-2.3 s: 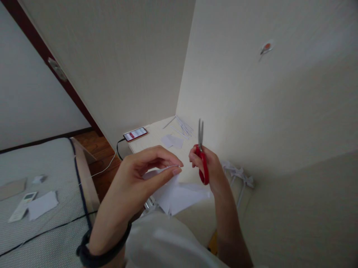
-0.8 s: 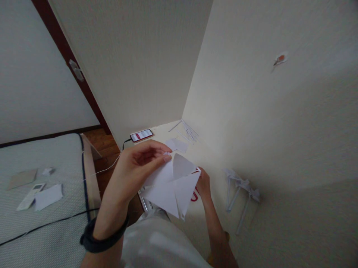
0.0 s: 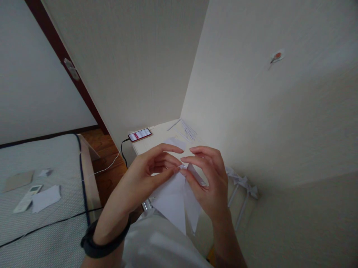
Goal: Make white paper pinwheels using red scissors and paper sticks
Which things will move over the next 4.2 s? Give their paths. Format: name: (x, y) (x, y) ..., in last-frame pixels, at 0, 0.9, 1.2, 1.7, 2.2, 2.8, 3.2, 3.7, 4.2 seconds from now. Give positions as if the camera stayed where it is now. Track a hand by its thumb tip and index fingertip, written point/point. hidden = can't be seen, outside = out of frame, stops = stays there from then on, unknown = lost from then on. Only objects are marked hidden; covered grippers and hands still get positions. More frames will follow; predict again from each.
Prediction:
white paper pinwheel sheet: (180, 192) (191, 172) (189, 167) (187, 168) stops
left hand: (180, 167)/(182, 154) (189, 183)/(193, 158) (189, 172)/(192, 168) (186, 160)/(186, 158) (186, 163)/(183, 164) (188, 163)/(183, 159) (189, 165)/(182, 158) stops
right hand: (184, 166)/(181, 162) (206, 156)/(204, 159) (214, 153)/(212, 157) (202, 163)/(200, 167) (195, 167)/(189, 171) (193, 168)/(187, 171) (199, 167)/(194, 170) (193, 165)/(196, 170) (194, 162)/(196, 167)

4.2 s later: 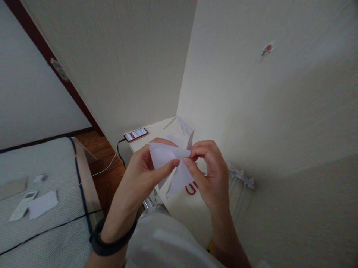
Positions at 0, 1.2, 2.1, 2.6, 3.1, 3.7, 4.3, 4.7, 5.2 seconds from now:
left hand: (182, 158)/(175, 150) (175, 155)/(166, 147) (184, 164)/(177, 153) (187, 162)/(179, 154) (184, 160)/(175, 154) (186, 160)/(175, 154) (184, 159)/(178, 148) (185, 162)/(177, 146) (184, 162)/(175, 148)
right hand: (187, 156)/(188, 161) (198, 173)/(203, 160) (189, 176)/(203, 130) (186, 163)/(199, 131) (186, 159)/(202, 135) (186, 157)/(204, 137) (187, 158)/(206, 140) (185, 161)/(205, 140) (184, 162)/(205, 141)

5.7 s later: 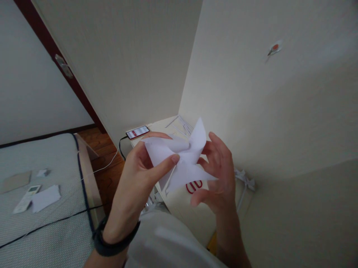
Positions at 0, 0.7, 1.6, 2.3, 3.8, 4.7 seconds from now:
white paper pinwheel sheet: (181, 157) (181, 157) (183, 157) (186, 160) (188, 164) (188, 165)
left hand: (180, 154)/(169, 141) (181, 153)/(171, 141) (184, 157)/(178, 147) (186, 164)/(179, 146) (188, 166)/(182, 148) (188, 166)/(183, 149)
right hand: (189, 205)/(211, 134) (187, 177)/(183, 186) (189, 158)/(190, 162) (186, 164)/(203, 144) (189, 164)/(201, 155) (189, 164)/(200, 155)

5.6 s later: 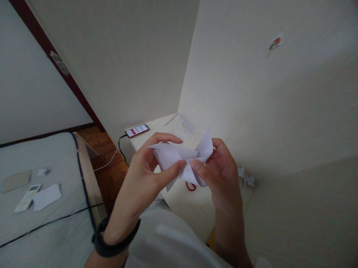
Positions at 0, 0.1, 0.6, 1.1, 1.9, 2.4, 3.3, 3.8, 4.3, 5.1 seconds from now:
white paper pinwheel sheet: (186, 160) (186, 160) (186, 159) (191, 157) (191, 157) (192, 156) (191, 157) (192, 158) (194, 157) (196, 157)
left hand: (186, 161)/(181, 144) (185, 160)/(181, 145) (183, 159)/(180, 145) (183, 151)/(177, 136) (169, 144)/(167, 140) (169, 144)/(167, 141) (169, 143)/(168, 142) (165, 142)/(166, 142) (187, 166)/(196, 166) (190, 159)/(185, 149)
right hand: (189, 160)/(198, 149) (189, 160)/(198, 149) (188, 162)/(198, 151) (194, 158)/(205, 154) (194, 159)/(204, 154) (194, 159)/(204, 153) (194, 159)/(204, 154) (195, 158)/(204, 154) (194, 158)/(205, 154) (197, 158)/(211, 158)

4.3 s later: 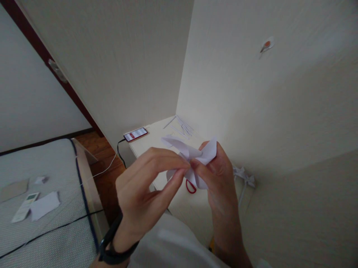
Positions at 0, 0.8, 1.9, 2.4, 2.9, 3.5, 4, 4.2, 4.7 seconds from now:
left hand: (183, 168)/(191, 168) (185, 161)/(180, 152) (191, 167)/(189, 151) (192, 169)/(185, 153) (188, 163)/(181, 148) stops

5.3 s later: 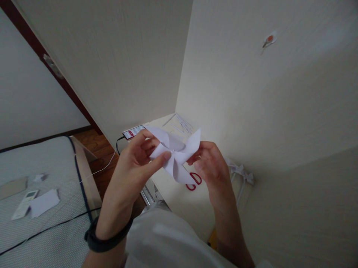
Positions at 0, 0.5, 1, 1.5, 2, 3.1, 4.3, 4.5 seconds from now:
white paper pinwheel sheet: (174, 153) (142, 139) (140, 135) (145, 132) (148, 127) (164, 142) (155, 124) (156, 122)
left hand: (174, 151)/(167, 139) (143, 138)/(135, 127) (139, 135)/(131, 126) (146, 131)/(141, 127) (148, 125)/(146, 124) (165, 139)/(163, 131) (154, 125)/(153, 123) (155, 122)/(154, 119)
right hand: (190, 162)/(193, 149) (195, 163)/(196, 161) (187, 171)/(189, 168) (168, 136)/(169, 133) (169, 131)/(170, 129) (187, 143)/(186, 147) (166, 128)/(165, 127) (164, 124)/(162, 123)

